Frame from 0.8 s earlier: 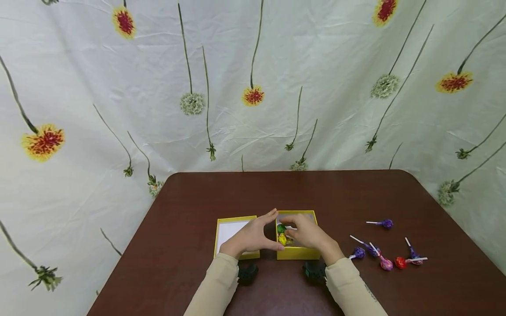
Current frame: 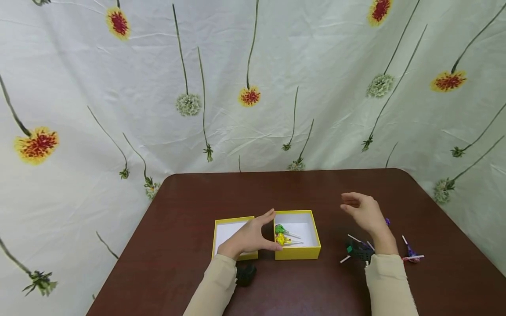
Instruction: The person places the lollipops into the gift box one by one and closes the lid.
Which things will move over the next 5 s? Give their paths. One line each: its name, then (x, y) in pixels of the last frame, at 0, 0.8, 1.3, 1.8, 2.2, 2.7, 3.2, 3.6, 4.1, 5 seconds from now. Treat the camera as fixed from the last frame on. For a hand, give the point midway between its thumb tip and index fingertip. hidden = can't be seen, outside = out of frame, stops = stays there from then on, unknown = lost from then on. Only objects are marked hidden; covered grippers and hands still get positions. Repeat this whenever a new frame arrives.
purple lollipop: (387, 222) (387, 222) (380, 221) (371, 205) (360, 199) (338, 196) (312, 203) (293, 212) (283, 224) (281, 229)
right hand: (330, 201) (376, 215) (374, 219) (364, 205) (352, 195) (327, 191) (298, 201) (282, 213) (271, 225) (272, 225)

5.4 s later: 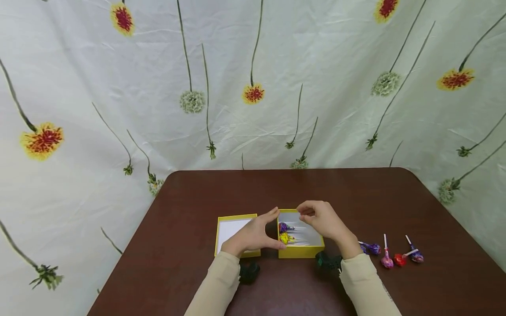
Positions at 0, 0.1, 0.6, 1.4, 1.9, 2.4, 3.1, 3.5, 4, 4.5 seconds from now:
purple and pink lollipop: (416, 255) (416, 255) (416, 255) (416, 255) (416, 255) (417, 251) (418, 245) (414, 232) (394, 218) (374, 209)
right hand: (288, 215) (294, 213) (329, 213) (422, 239) (410, 247) unknown

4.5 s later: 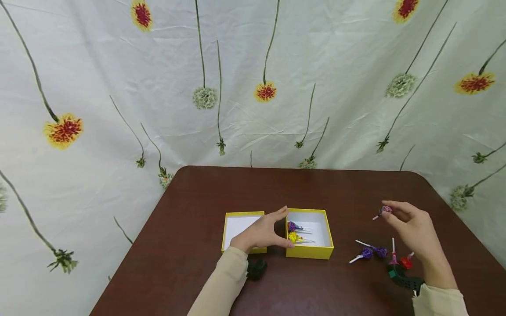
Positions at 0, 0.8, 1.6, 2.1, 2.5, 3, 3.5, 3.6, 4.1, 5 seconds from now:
purple and pink lollipop: (384, 212) (320, 209) (292, 227) stops
right hand: (371, 207) (308, 212) (282, 228) (281, 228) (282, 229) (282, 226) (317, 210) (329, 210) (373, 216) (403, 257)

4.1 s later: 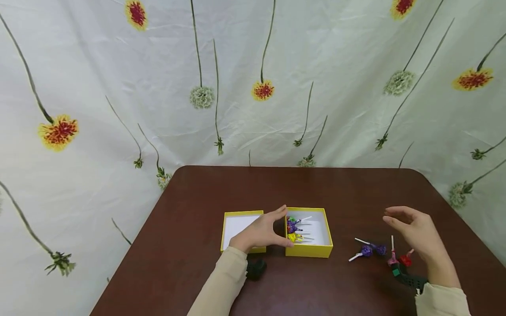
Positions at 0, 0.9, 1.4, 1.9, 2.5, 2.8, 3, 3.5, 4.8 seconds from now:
red lollipop: (406, 260) (406, 260) (407, 259) (407, 258) (408, 253) (405, 242) (398, 235) (380, 220) (348, 201)
right hand: (373, 214) (403, 255) (395, 258) (392, 258) (393, 252) (390, 242) (383, 235) (366, 220) (334, 197)

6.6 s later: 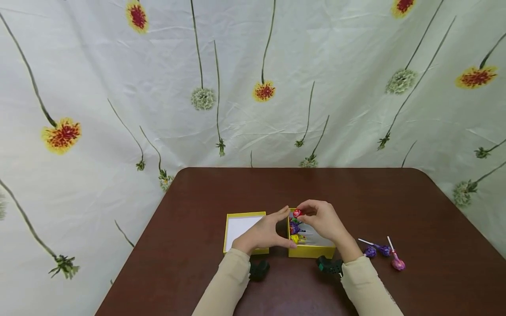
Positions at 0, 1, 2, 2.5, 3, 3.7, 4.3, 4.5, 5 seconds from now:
pink lollipop: (398, 262) (398, 262) (398, 262) (397, 262) (395, 259) (400, 256) (402, 251) (401, 248) (395, 238)
right hand: (286, 215) (286, 214) (377, 235) (387, 256) (382, 259) (385, 257) (386, 251) (385, 248) (379, 236)

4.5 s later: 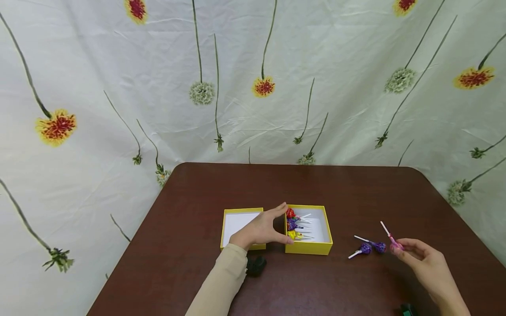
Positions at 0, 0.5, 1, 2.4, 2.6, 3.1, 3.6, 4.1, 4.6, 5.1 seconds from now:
pink lollipop: (396, 246) (391, 235) (382, 227) (338, 202) (332, 201) (316, 207) (305, 219) (298, 233) (293, 237) (293, 238)
right hand: (380, 245) (376, 233) (368, 223) (324, 201) (318, 200) (304, 207) (294, 219) (287, 232) (285, 237) (290, 231)

